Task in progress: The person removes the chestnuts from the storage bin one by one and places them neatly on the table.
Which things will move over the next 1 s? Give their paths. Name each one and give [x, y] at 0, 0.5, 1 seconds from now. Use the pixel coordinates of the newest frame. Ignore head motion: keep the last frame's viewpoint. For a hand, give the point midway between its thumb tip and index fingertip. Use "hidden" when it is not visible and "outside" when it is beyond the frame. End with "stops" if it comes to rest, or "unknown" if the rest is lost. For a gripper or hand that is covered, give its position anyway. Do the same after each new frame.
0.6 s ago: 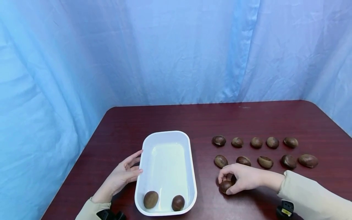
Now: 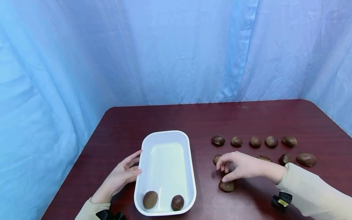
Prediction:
right hand: [222, 174] [204, 166] [168, 155]

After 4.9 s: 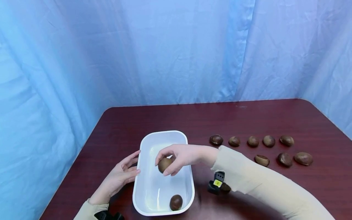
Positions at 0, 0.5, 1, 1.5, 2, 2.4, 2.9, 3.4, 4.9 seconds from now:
large light brown chestnut: [166, 166] [191, 159] [220, 163] [246, 178] [248, 183] stops
right hand: [164, 169] [187, 161] [217, 164] [242, 178] [244, 185] [245, 185] [246, 177] [236, 174] [167, 200]

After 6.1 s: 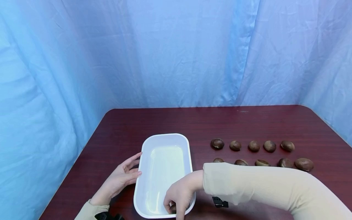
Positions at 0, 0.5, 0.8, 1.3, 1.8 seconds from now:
reddish brown chestnut: [174, 208] [171, 197] [175, 184] [190, 175] [216, 169]
right hand: [181, 216] [176, 209] [177, 194] [190, 182] [215, 173]

